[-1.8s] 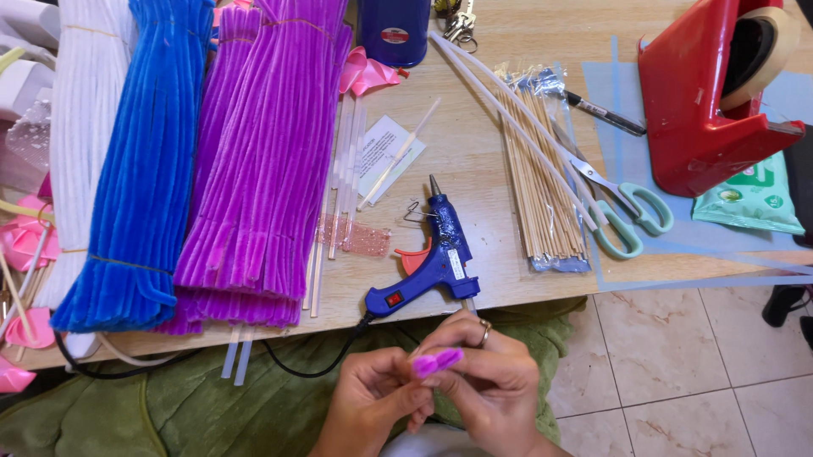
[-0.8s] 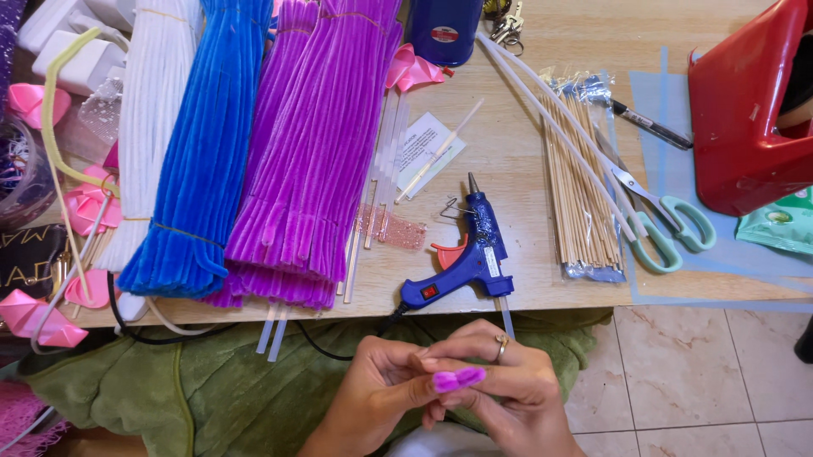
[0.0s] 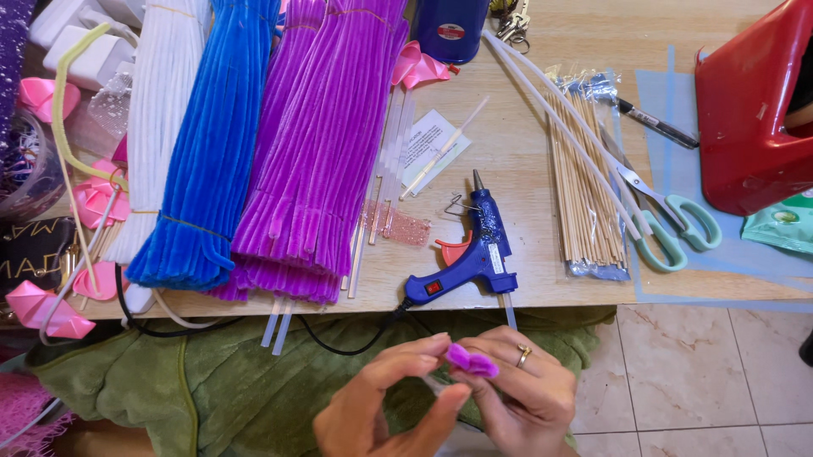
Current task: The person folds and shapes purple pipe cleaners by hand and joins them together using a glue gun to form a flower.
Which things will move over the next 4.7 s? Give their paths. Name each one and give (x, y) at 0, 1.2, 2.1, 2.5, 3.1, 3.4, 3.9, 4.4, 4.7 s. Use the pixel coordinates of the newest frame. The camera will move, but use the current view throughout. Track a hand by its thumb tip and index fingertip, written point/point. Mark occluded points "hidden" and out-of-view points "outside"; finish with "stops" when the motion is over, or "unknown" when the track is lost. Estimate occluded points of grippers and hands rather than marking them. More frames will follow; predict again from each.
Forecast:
small purple pipe cleaner flower: (471, 362) (468, 357) (472, 350) (464, 366) (463, 400) (449, 406) (460, 352) (469, 353) (476, 352)
left hand: (466, 379)/(433, 359) (483, 354)/(465, 356) (475, 391)/(428, 311) (464, 368)/(472, 349) (454, 453)/(495, 354) (444, 426)/(471, 318) (452, 361)/(450, 337) (449, 345)/(463, 330) (483, 363)/(470, 332)
right hand: (455, 371)/(453, 357) (459, 373)/(459, 363) (451, 367)/(444, 369) (454, 387)/(444, 398) (462, 425)/(450, 433) (453, 430)/(442, 441) (450, 374)/(441, 365) (456, 363)/(454, 366) (473, 374)/(446, 376)

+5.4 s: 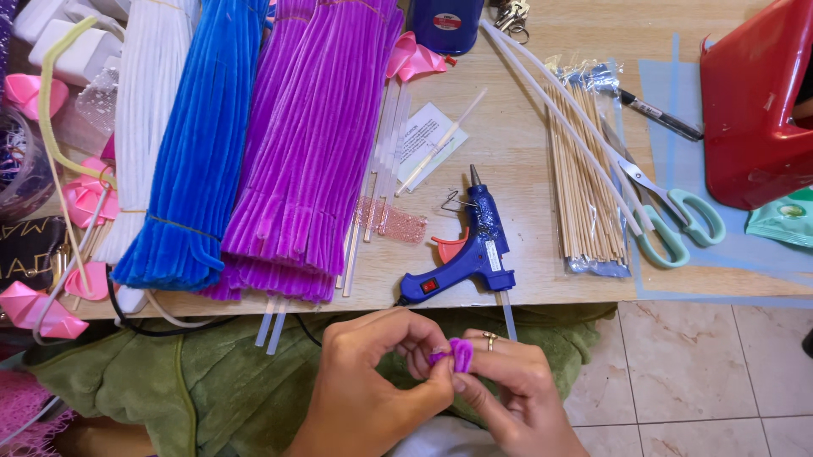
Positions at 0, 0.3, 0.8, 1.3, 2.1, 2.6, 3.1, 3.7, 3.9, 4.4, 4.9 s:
small purple pipe cleaner flower: (456, 355) (464, 366) (443, 387) (445, 367) (441, 332) (458, 342) (437, 320) (468, 339) (465, 334) (467, 332) (475, 349)
left hand: (443, 360)/(442, 362) (444, 364)/(451, 334) (442, 370)/(455, 369) (447, 358)/(452, 354) (458, 334)/(423, 295) (458, 350)/(453, 323) (439, 328)/(432, 310) (447, 355)/(476, 338) (448, 346)/(473, 340) (456, 346)/(459, 369) (466, 363)/(475, 381)
right hand: (448, 376)/(438, 376) (462, 386)/(459, 411) (455, 396)/(448, 414) (450, 379)/(454, 406) (445, 348)/(441, 377) (445, 356)/(436, 356) (426, 364)/(431, 363) (472, 355)/(481, 328) (468, 353)/(480, 327) (483, 342)/(481, 325) (486, 350)/(486, 346)

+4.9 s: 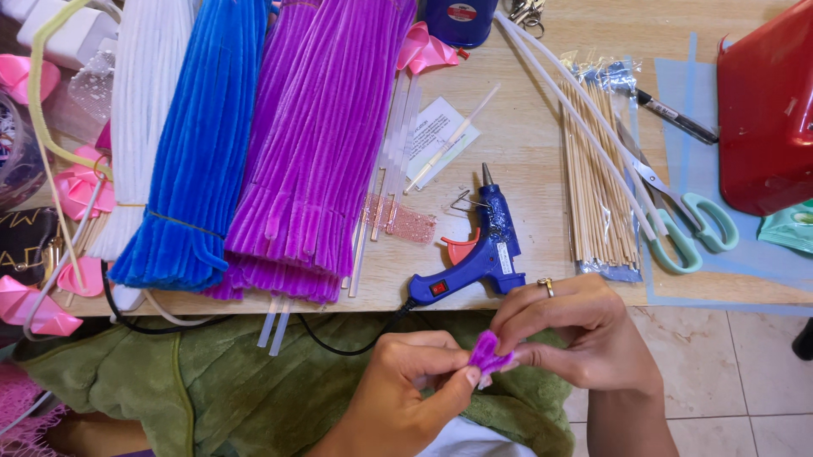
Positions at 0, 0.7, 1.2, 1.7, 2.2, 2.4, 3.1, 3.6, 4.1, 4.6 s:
small purple pipe cleaner flower: (489, 354) (487, 353) (489, 367) (477, 345) (488, 372) (477, 367) (479, 379) (464, 366) (451, 360) (464, 343)
left hand: (478, 368)/(487, 386) (479, 369)/(493, 381) (471, 373)/(474, 388) (461, 357)/(480, 345) (467, 360)/(479, 339) (493, 395)/(452, 344) (474, 375)/(468, 365) (455, 362)/(454, 361) (450, 361)/(458, 357) (439, 351)/(441, 347)
right hand: (502, 358)/(501, 352) (502, 362)/(496, 350) (506, 368)/(483, 346) (521, 371)/(505, 313) (481, 360)/(462, 342) (478, 363)/(472, 346) (464, 388)/(472, 383) (464, 380)/(463, 379) (459, 374)/(459, 364) (466, 366)/(463, 347)

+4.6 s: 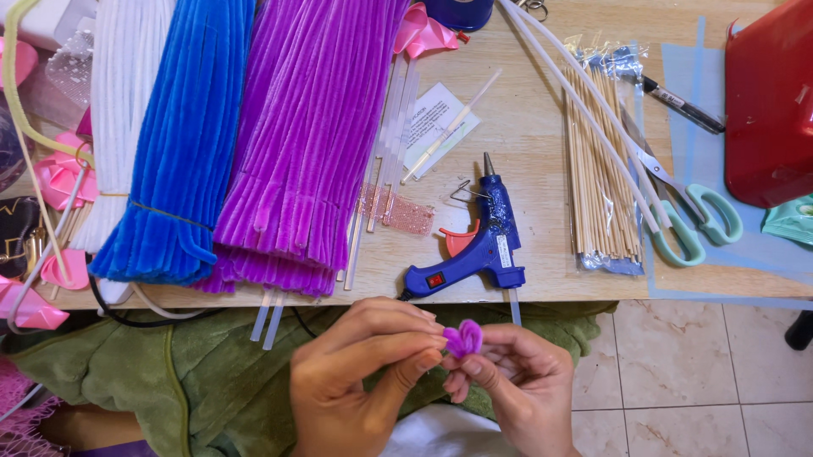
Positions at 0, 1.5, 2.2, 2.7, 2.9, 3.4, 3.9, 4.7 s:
small purple pipe cleaner flower: (462, 339) (444, 354) (439, 355) (459, 353) (465, 354) (458, 345) (459, 341) (467, 335)
left hand: (437, 349)/(439, 345) (440, 371)/(438, 326) (430, 352)/(437, 348) (461, 360)/(468, 351) (468, 360)/(472, 342) (458, 346)/(456, 323) (478, 339)/(465, 326) (452, 347)/(463, 325)
right hand: (464, 361)/(461, 342) (453, 374)/(441, 381) (446, 385)/(426, 385) (464, 376)/(459, 400) (463, 377)/(456, 415) (460, 369)/(449, 396) (468, 360)/(454, 380) (468, 353)/(446, 352)

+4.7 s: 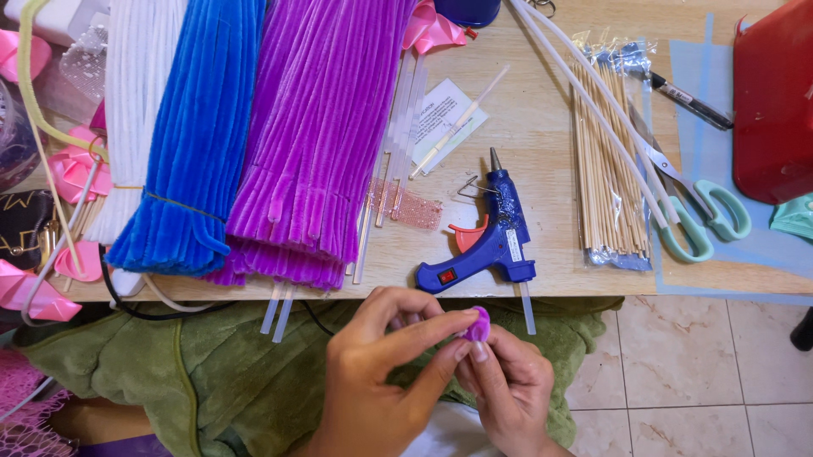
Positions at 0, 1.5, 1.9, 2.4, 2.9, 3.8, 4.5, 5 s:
left hand: (462, 337)/(473, 314) (474, 332)/(474, 324) (486, 341)/(489, 327) (480, 344)/(485, 329) (460, 326)/(465, 298) (487, 340)/(495, 332) (489, 327)/(498, 324) (498, 321)/(516, 330)
right hand: (476, 345)/(454, 344) (479, 341)/(455, 329) (486, 338)/(466, 329) (480, 346)/(457, 341) (483, 345)/(465, 358) (482, 352)/(461, 349) (486, 338)/(462, 355) (487, 342)/(482, 371)

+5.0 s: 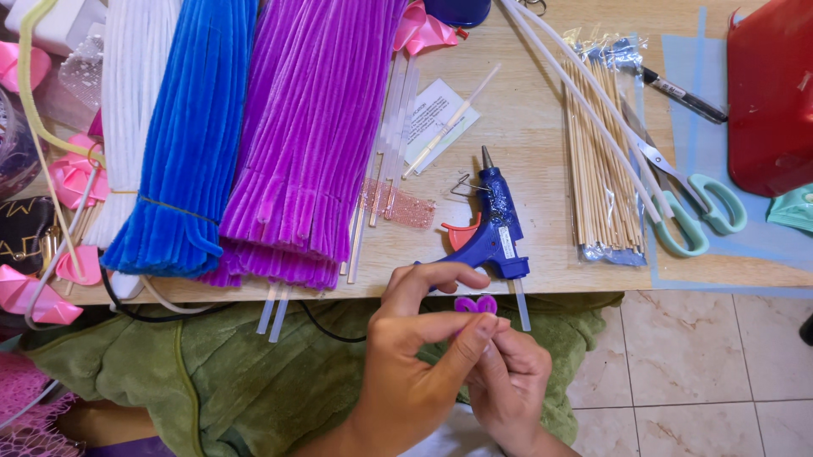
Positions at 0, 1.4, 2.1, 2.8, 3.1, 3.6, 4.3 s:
small purple pipe cleaner flower: (475, 308) (483, 317) (467, 326) (468, 319) (473, 318) (478, 330) (476, 316)
left hand: (486, 317)/(506, 325) (456, 326)/(470, 320) (479, 334)/(469, 318) (471, 340)/(491, 325) (481, 331)/(485, 335) (482, 337)/(505, 339) (482, 337)/(498, 321)
right hand: (481, 339)/(477, 368) (488, 344)/(461, 360) (476, 344)/(457, 362) (472, 344)/(453, 356) (480, 344)/(456, 347) (481, 353)/(457, 371) (479, 343)/(453, 342)

